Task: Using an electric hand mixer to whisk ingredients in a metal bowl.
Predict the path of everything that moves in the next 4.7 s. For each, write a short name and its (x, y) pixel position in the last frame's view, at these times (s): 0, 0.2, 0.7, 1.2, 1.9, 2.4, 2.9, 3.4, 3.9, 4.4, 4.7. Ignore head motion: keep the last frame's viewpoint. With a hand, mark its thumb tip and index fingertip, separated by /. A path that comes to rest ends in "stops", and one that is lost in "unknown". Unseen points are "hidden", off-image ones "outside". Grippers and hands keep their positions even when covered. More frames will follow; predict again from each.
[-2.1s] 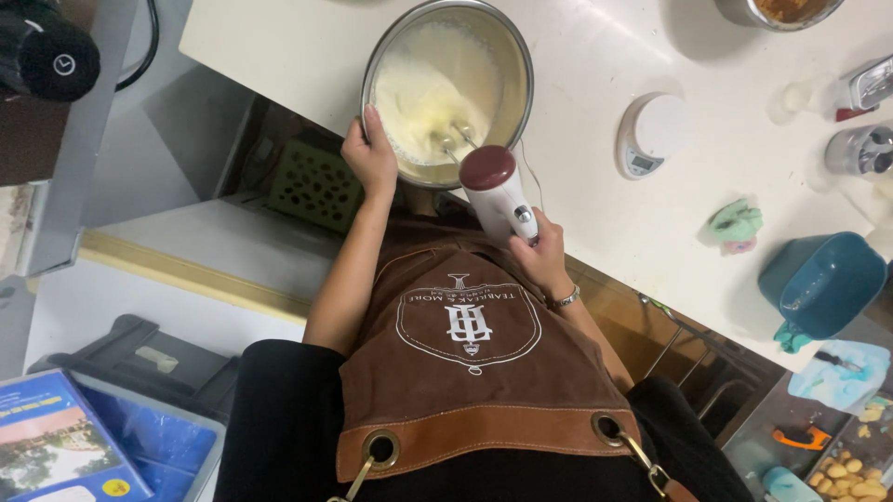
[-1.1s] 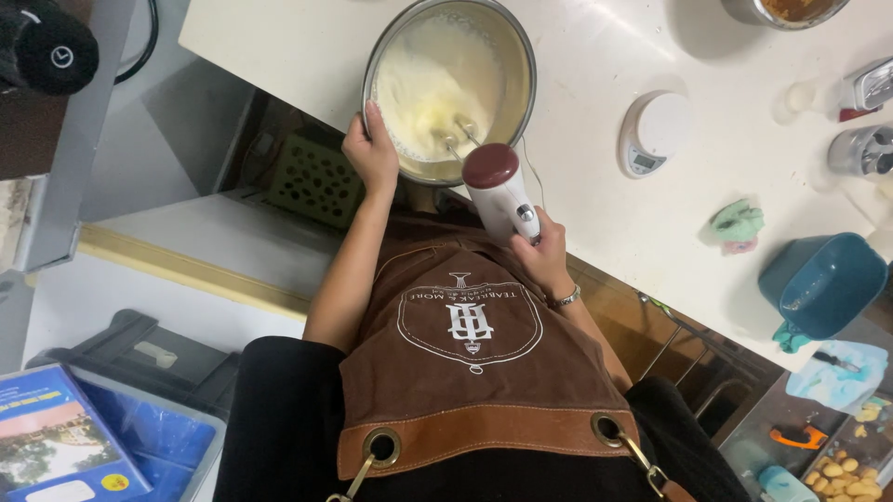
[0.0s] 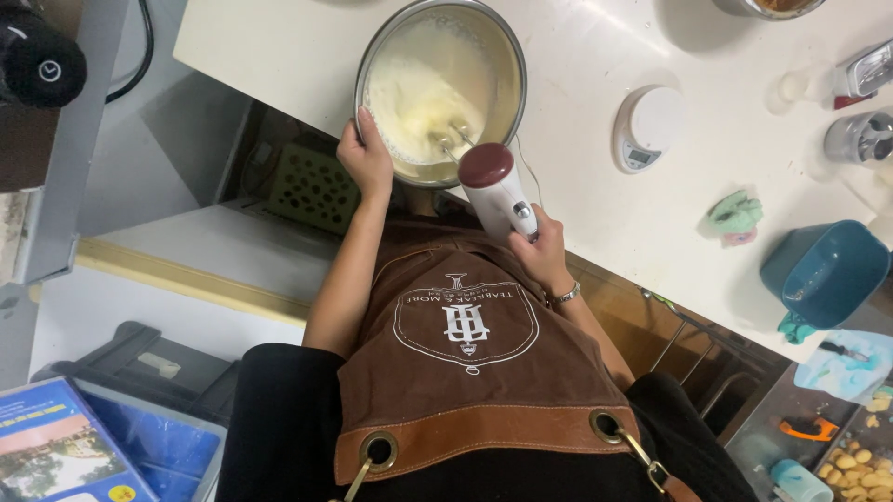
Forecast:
white and maroon electric hand mixer: (497, 192) (497, 192) (500, 192) (499, 192) (501, 193) (501, 192) (502, 191) (504, 186) (511, 161) (517, 149) (524, 168)
left hand: (363, 109)/(376, 125) (364, 110)/(376, 126) (364, 110)/(378, 127) (363, 111)/(375, 127) (364, 111)/(377, 128) (365, 111)/(377, 125) (364, 111)/(376, 126) (364, 111)/(377, 127) (365, 111)/(377, 122) (368, 112)/(379, 126) (384, 111)/(390, 137)
right hand: (516, 232)/(517, 223) (517, 232)/(518, 221) (518, 232)/(515, 217) (518, 231)/(516, 217) (519, 232)/(521, 221) (519, 231)/(523, 221) (520, 230)/(522, 219) (523, 224)/(523, 214) (527, 200)/(524, 180) (534, 186)/(529, 171) (540, 203)/(536, 194)

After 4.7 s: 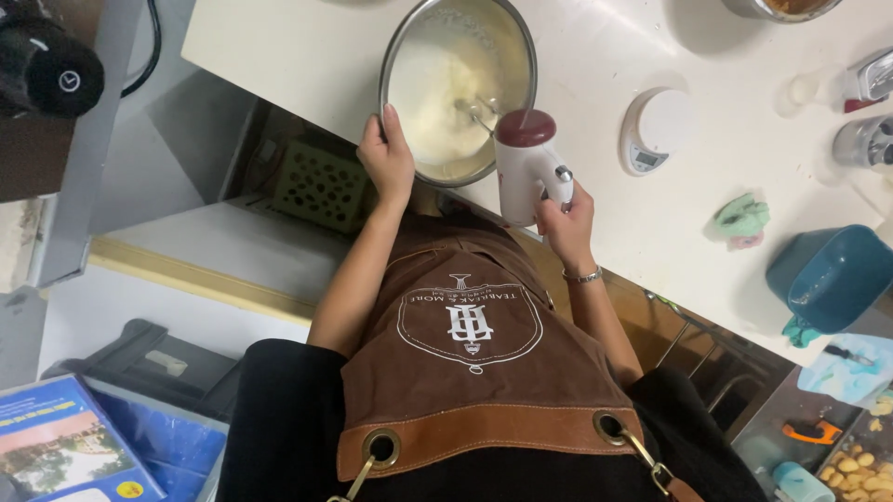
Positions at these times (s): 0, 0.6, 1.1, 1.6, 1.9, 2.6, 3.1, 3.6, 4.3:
white and maroon electric hand mixer: (529, 166) (528, 179) (526, 178) (524, 182) (522, 183) (520, 184) (513, 187) (517, 185) (518, 183)
metal mixing bowl of cream: (458, 89) (464, 86) (459, 88) (461, 89) (460, 87) (450, 92) (438, 97) stops
left hand: (388, 108)/(394, 134) (396, 92)/(401, 119) (389, 77)/(384, 114) (392, 76)/(383, 113) (390, 76)/(383, 114) (375, 94)/(379, 118) (361, 96)/(371, 117) (363, 97)/(370, 124) (367, 101)/(373, 127)
right hand: (545, 202)/(541, 192) (544, 216)/(541, 205) (544, 218)/(544, 210) (545, 221)/(546, 215) (543, 222)/(545, 214) (535, 226)/(542, 214) (525, 229)/(531, 214) stops

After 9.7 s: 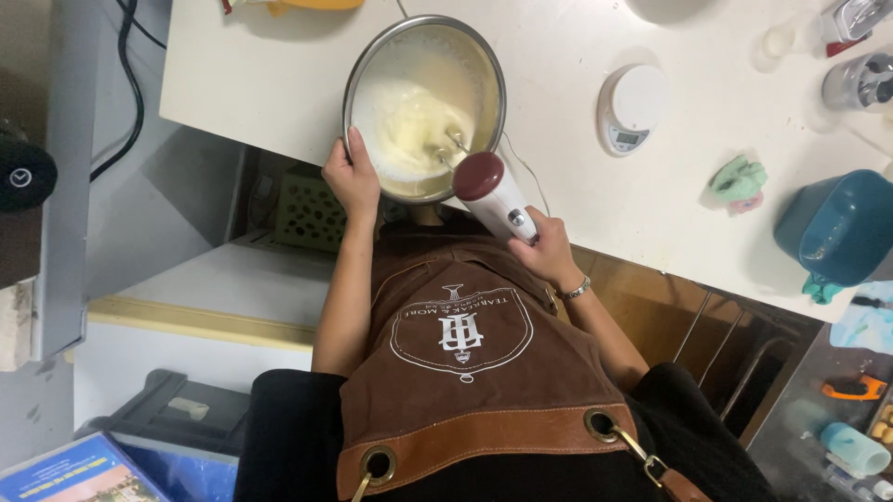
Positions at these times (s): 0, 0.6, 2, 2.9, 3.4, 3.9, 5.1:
white and maroon electric hand mixer: (494, 199) (484, 204) (500, 190) (518, 185) (529, 176) (534, 169) (533, 167)
metal mixing bowl of cream: (424, 110) (425, 111) (425, 111) (439, 112) stops
left hand: (352, 129)/(360, 152) (352, 129)/(361, 153) (354, 130)/(361, 156) (363, 117)/(370, 138) (363, 117)/(373, 137) (364, 112)/(374, 136) (361, 110)/(371, 132)
right hand: (513, 239)/(521, 227) (506, 244)/(510, 229) (523, 228)/(525, 214) (536, 214)/(535, 194) (547, 203)/(548, 171) (551, 194)/(553, 159) (551, 192)/(552, 155)

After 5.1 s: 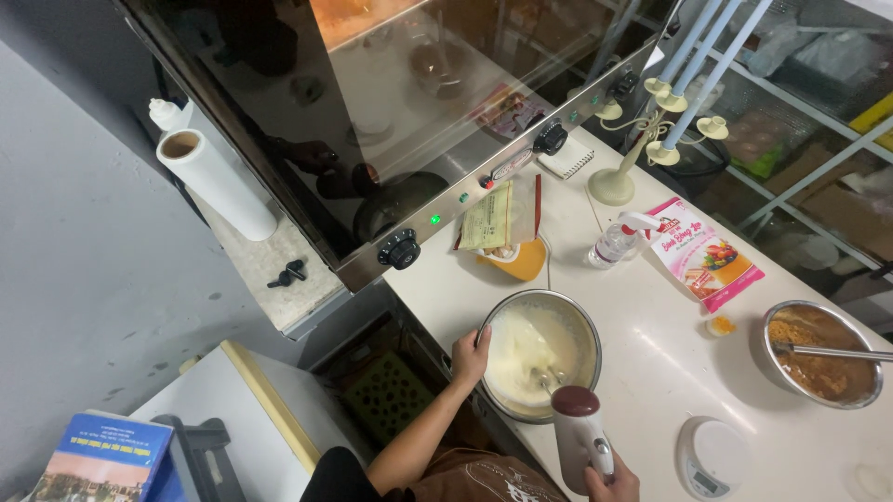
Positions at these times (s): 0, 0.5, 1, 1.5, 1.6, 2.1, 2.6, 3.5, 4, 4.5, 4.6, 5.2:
white and maroon electric hand mixer: (582, 438) (581, 439) (575, 438) (561, 433) (558, 434) (558, 428) (555, 413) (552, 423) (565, 416) stops
metal mixing bowl of cream: (539, 356) (539, 357) (540, 354) (531, 344) stops
right hand: (591, 467)/(599, 437) (590, 469)/(599, 440) (586, 473)/(589, 457) (572, 472)/(572, 462) (569, 472)/(571, 462) (569, 470)/(569, 457) (566, 455)/(566, 444) (566, 464)/(566, 456) (577, 454)/(580, 450) stops

